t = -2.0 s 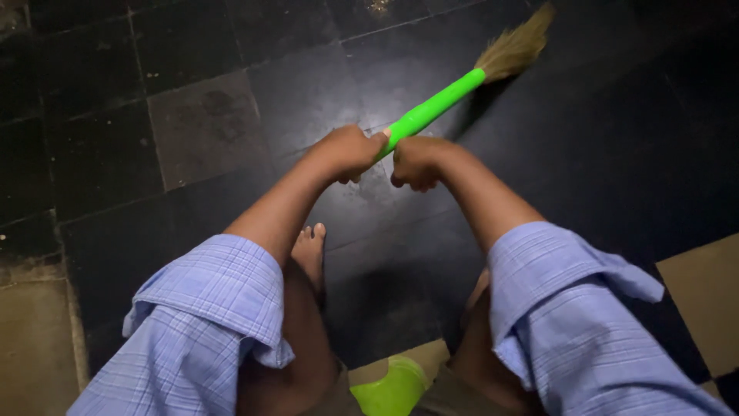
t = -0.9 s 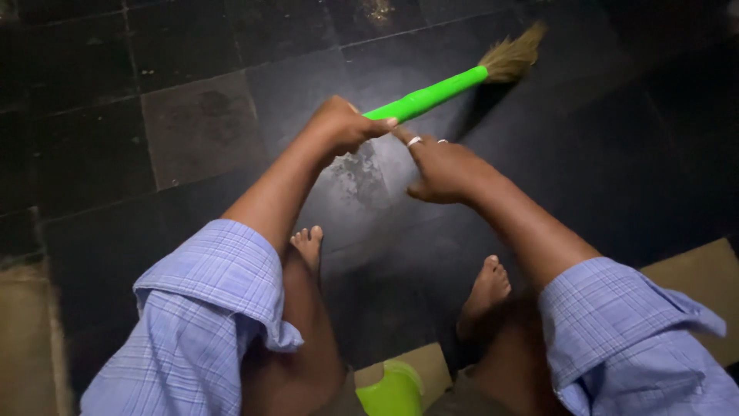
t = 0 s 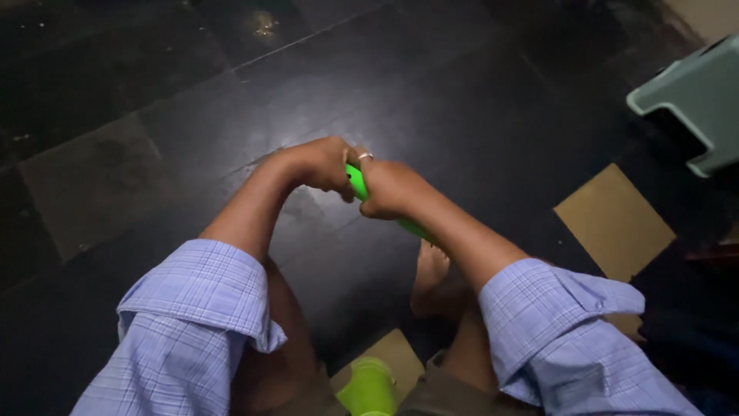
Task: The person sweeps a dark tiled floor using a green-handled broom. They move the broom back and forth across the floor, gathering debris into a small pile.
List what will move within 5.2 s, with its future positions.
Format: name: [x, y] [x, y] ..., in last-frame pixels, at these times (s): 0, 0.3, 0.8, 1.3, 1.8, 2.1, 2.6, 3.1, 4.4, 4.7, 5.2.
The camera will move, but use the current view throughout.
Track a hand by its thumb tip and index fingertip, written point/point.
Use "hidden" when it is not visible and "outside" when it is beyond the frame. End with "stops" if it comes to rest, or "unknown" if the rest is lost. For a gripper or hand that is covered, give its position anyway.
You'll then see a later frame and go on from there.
green-handled grass broom: [413, 228] [359, 181] [357, 178] [354, 177] [494, 229] [483, 172] [436, 112] [400, 32] [498, 205] [486, 174] [438, 98]
left hand: [352, 199]/[360, 185] [382, 157]/[371, 167] [371, 145]/[370, 156] [369, 133]/[371, 156] [368, 132]/[343, 180] [362, 135]/[340, 188] [364, 160]/[347, 206] [364, 151]/[366, 159] [377, 151]/[374, 134] [360, 155]/[356, 145] [347, 148]/[336, 132]
right hand: [369, 208]/[365, 171] [376, 202]/[371, 176] [378, 202]/[380, 190] [377, 203]/[378, 189] [372, 195]/[365, 183] [376, 184]/[368, 178] [374, 174]/[369, 173] [356, 125]/[355, 122] [389, 183]/[384, 159] [378, 173]/[367, 149] [356, 136]/[359, 137]

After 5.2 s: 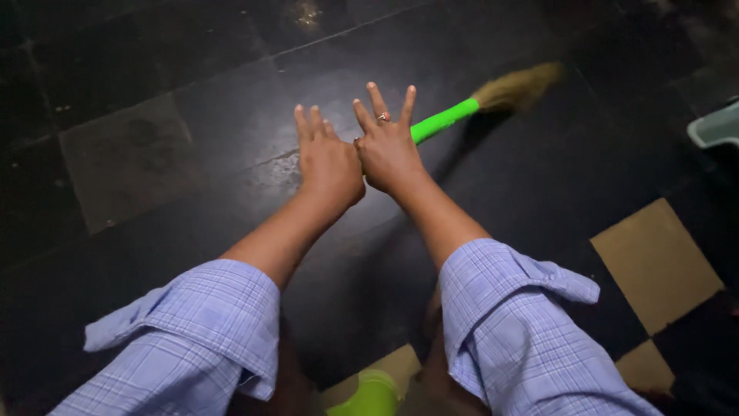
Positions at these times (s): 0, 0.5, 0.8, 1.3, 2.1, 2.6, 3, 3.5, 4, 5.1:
green-handled grass broom: [451, 116] [408, 99] [387, 92] [410, 62] [446, 58] [431, 81] [402, 82] [290, 178] [409, 291] [392, 245]
left hand: [351, 163]/[341, 144] [352, 203]/[340, 208] [365, 200]/[355, 203] [365, 185]/[363, 191] [362, 195]/[355, 190] [273, 176]/[262, 184] [261, 186]/[241, 189] [258, 222]/[244, 214] [259, 210]/[244, 207] [264, 187]/[259, 182]
right hand: [363, 150]/[365, 150] [358, 154]/[354, 143] [361, 153]/[351, 141] [382, 121]/[406, 77] [416, 79]/[424, 74] [422, 125]/[425, 113] [413, 148]/[418, 117] [370, 193]/[345, 167] [487, 273]/[490, 253] [460, 257]/[477, 232]

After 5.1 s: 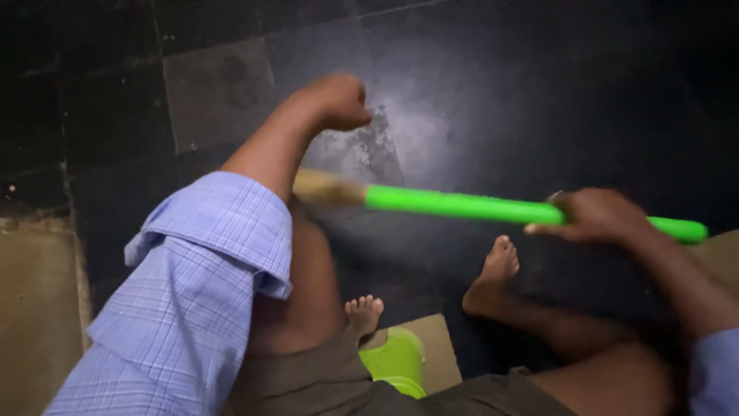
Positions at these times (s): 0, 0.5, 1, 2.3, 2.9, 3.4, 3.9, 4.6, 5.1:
green-handled grass broom: [462, 206] [477, 171] [489, 67] [420, 90] outside [659, 132] [608, 143] [626, 55] [689, 259]
left hand: [363, 113]/[357, 110] [358, 126]/[347, 130] [370, 128]/[364, 124] [335, 115]/[340, 115] [342, 107]/[348, 105] [363, 96]/[369, 97] [366, 102]/[365, 98] [374, 123]/[376, 98] [373, 126]/[373, 101]
right hand: [535, 231]/[554, 213] [538, 199]/[565, 183] [528, 116]/[564, 115] [460, 125]/[489, 115] [504, 70]/[521, 89] [549, 87]/[551, 97] [540, 135]/[543, 135] [563, 112]/[569, 112] [613, 212]/[615, 207]

